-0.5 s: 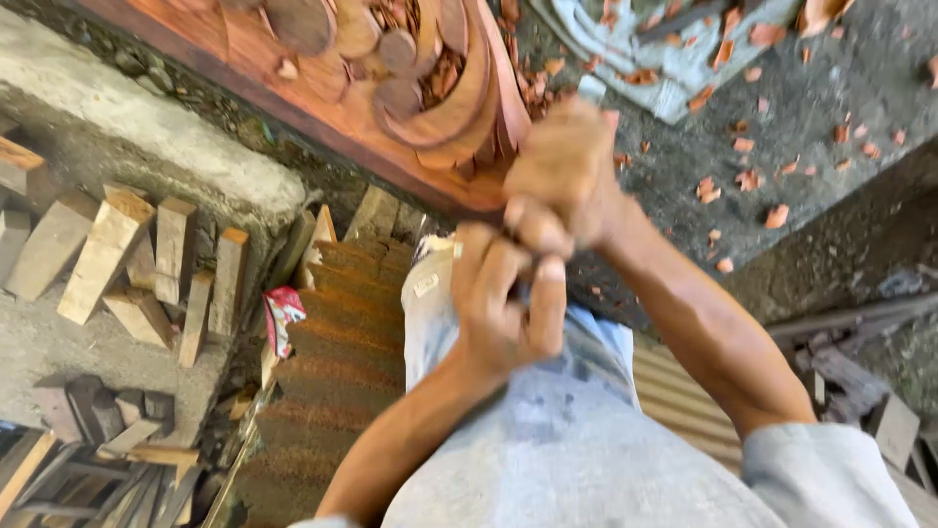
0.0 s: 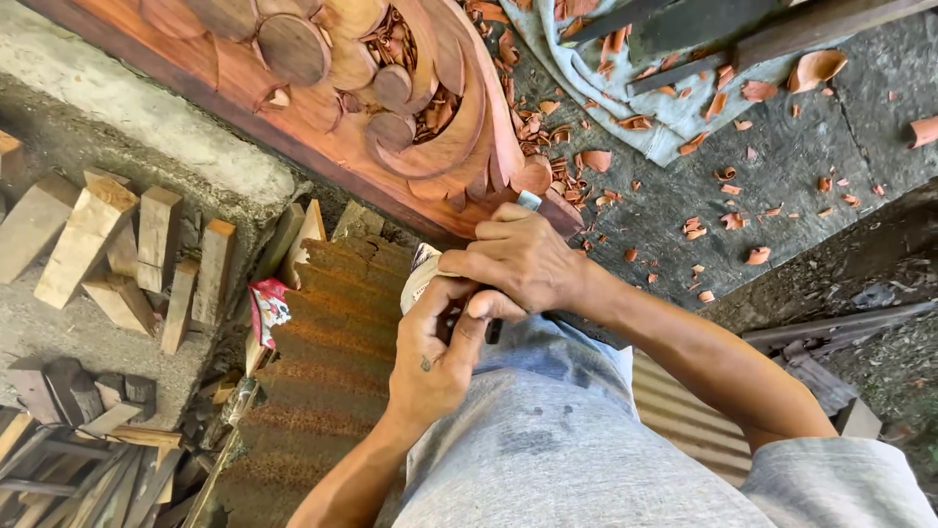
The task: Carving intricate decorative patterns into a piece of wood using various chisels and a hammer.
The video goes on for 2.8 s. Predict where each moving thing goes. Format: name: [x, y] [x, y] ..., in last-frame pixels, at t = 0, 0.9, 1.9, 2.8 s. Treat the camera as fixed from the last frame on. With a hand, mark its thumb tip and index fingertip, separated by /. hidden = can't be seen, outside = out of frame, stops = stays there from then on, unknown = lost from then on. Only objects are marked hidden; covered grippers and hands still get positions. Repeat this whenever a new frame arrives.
steel carving chisel with dark handle: [494, 264] [498, 252] [464, 205] [483, 235]
left hand: [483, 308]/[487, 298] [491, 298]/[491, 295] [457, 246]/[459, 256] [474, 276]/[479, 284]
right hand: [469, 320]/[443, 260] [469, 311]/[479, 274] [447, 242]/[447, 222] [463, 277]/[464, 251]

